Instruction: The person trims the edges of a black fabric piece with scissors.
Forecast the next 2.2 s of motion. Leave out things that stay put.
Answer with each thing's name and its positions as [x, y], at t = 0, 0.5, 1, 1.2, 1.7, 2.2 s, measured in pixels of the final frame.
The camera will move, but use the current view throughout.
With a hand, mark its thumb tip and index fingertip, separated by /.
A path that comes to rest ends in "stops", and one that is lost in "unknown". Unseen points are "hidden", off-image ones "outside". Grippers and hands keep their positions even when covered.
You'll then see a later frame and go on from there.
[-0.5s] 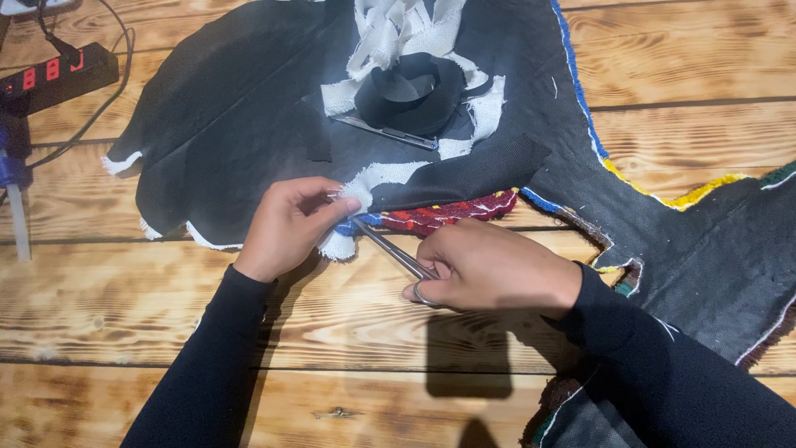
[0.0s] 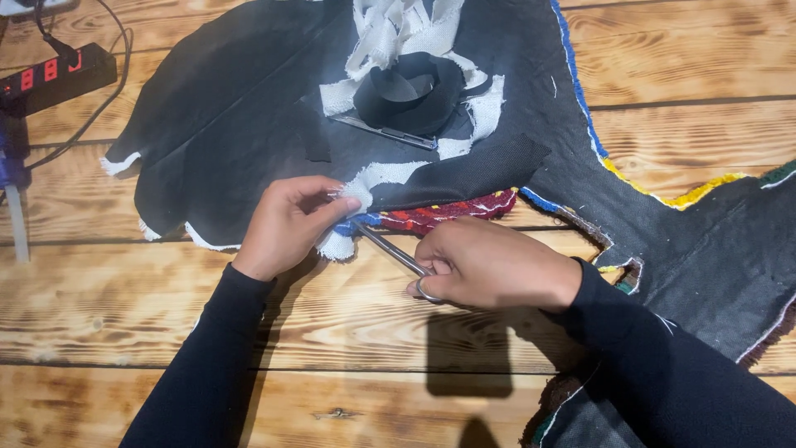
right hand: [408, 297]/[464, 280] [407, 296]/[470, 279] [410, 299]/[461, 286] [406, 295]/[461, 282] [404, 291]/[464, 273] [401, 293]/[446, 271]

